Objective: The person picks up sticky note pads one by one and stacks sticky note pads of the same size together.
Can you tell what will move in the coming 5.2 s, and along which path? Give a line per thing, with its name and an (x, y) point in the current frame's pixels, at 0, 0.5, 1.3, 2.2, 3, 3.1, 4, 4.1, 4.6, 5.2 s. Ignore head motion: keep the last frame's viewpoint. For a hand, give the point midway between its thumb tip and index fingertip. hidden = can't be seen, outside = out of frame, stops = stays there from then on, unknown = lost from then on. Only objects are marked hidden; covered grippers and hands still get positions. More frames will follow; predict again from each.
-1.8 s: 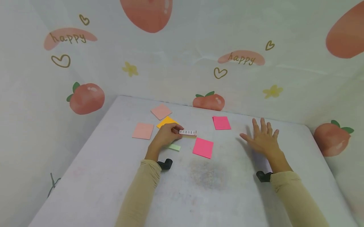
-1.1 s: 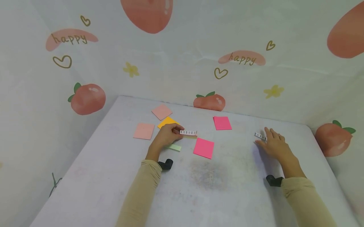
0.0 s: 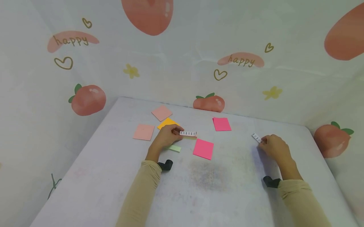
narrow blue sticky note pad with barcode backing: (258, 139) (252, 134) (235, 128) (205, 126) (192, 130) (191, 130) (192, 127) (191, 127) (190, 129) (194, 130)
left hand: (181, 135) (181, 135) (181, 135) (181, 135) (181, 134) (181, 135) (182, 125) (182, 124) (183, 125) (186, 129)
right hand: (262, 144) (256, 138) (237, 133) (207, 129) (191, 132) (191, 133) (192, 131) (192, 131) (188, 132) (193, 125)

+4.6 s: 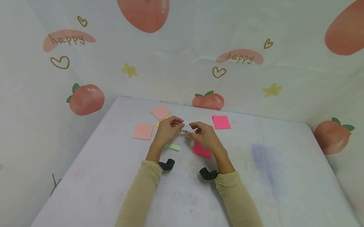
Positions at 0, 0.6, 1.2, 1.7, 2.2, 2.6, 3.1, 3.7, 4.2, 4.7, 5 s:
left hand: (182, 124) (185, 128) (187, 127) (185, 125) (184, 123) (183, 125) (183, 127) (181, 129) stops
right hand: (187, 130) (192, 124) (194, 125) (193, 126) (192, 127) (193, 124) (193, 128) (193, 132) (193, 133) stops

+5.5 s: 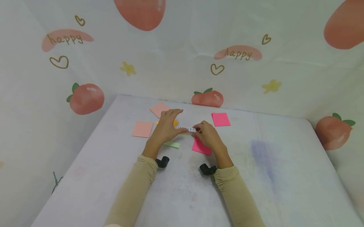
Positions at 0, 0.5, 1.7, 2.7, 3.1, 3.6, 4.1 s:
narrow light green sticky note pad: (171, 144) (171, 144) (171, 144) (172, 142) (173, 137) (177, 128) (181, 122)
left hand: (184, 120) (184, 122) (167, 143) (166, 142) (167, 137) (170, 128) (175, 123)

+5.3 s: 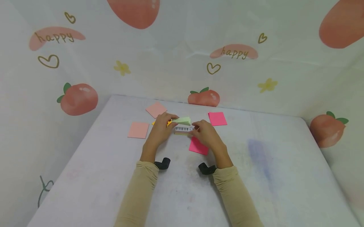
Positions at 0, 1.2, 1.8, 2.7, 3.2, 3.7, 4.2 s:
narrow light green sticky note pad: (181, 120) (184, 120) (184, 119) (184, 121) (183, 124) (183, 127) (184, 127)
right hand: (189, 130) (187, 123) (186, 124) (186, 123) (188, 126) (188, 129) (188, 130)

